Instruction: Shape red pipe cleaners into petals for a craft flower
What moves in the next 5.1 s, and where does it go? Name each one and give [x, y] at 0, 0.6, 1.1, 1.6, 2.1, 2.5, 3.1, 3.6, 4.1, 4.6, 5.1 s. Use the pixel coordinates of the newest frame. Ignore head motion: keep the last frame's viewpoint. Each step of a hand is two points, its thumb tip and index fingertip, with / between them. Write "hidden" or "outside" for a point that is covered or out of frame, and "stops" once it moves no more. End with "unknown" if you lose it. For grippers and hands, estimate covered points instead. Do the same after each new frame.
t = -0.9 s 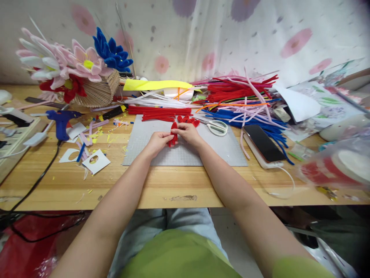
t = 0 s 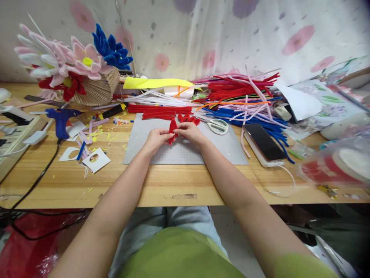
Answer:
left hand: [177, 134]/[175, 134] [178, 135]/[175, 136] [177, 136]/[175, 138] [177, 137]/[176, 133] [178, 142]/[170, 131] [171, 136]/[172, 135] [171, 138]/[170, 140] [173, 133]/[176, 131] [176, 136]/[173, 128] [172, 134]/[174, 135] [176, 132]/[178, 129]

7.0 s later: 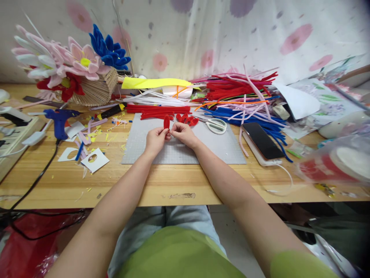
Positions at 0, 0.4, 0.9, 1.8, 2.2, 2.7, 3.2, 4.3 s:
left hand: [169, 129]/[171, 131] [176, 135]/[173, 137] [169, 129]/[169, 130] [169, 129]/[166, 131] [171, 132]/[165, 126] [172, 137]/[164, 125] [168, 135]/[168, 129] [165, 130]/[162, 131]

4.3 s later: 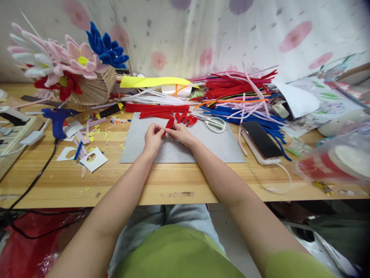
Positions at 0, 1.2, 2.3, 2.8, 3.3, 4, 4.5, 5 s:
left hand: [164, 129]/[161, 130] [164, 128]/[160, 130] [163, 131]/[155, 129] [163, 128]/[159, 125] [167, 130]/[167, 129] [172, 133]/[172, 134] stops

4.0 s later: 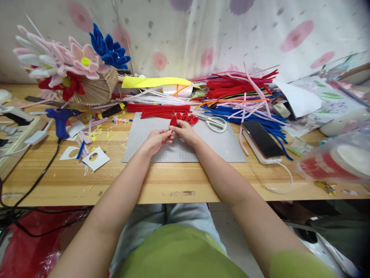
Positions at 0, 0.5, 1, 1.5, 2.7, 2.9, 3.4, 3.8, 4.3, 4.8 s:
red pipe cleaner petal: [173, 123] [174, 122] [174, 124] [172, 134] [161, 130] [161, 130] [177, 130] [175, 129] [172, 136] [169, 129]
left hand: [173, 133]/[173, 133] [172, 131]/[172, 131] [172, 133]/[172, 133] [177, 135]/[174, 136] [168, 125]/[167, 130] [168, 126]/[167, 131] [175, 135]/[172, 137] [179, 136]/[175, 138] [172, 132]/[172, 135] [170, 133]/[169, 130]
right hand: [168, 127]/[171, 128] [169, 126]/[172, 127] [169, 128]/[172, 129] [170, 124]/[174, 131] [165, 130]/[170, 135] [165, 130]/[169, 135] [179, 121]/[184, 126] [169, 126]/[175, 123] [166, 127]/[168, 124] [169, 124]/[171, 122]

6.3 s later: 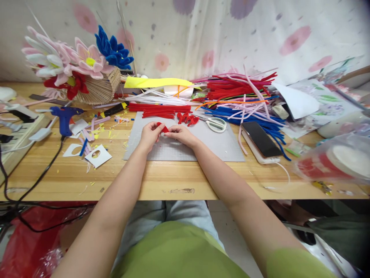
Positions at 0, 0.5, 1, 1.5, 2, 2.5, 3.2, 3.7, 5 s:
left hand: [166, 124]/[161, 128] [169, 128]/[164, 132] [170, 127]/[163, 131] [168, 123]/[168, 129] [170, 127]/[169, 127] [171, 127]/[171, 127] [168, 129]/[168, 130] [167, 128]/[164, 125] [167, 126]/[166, 122]

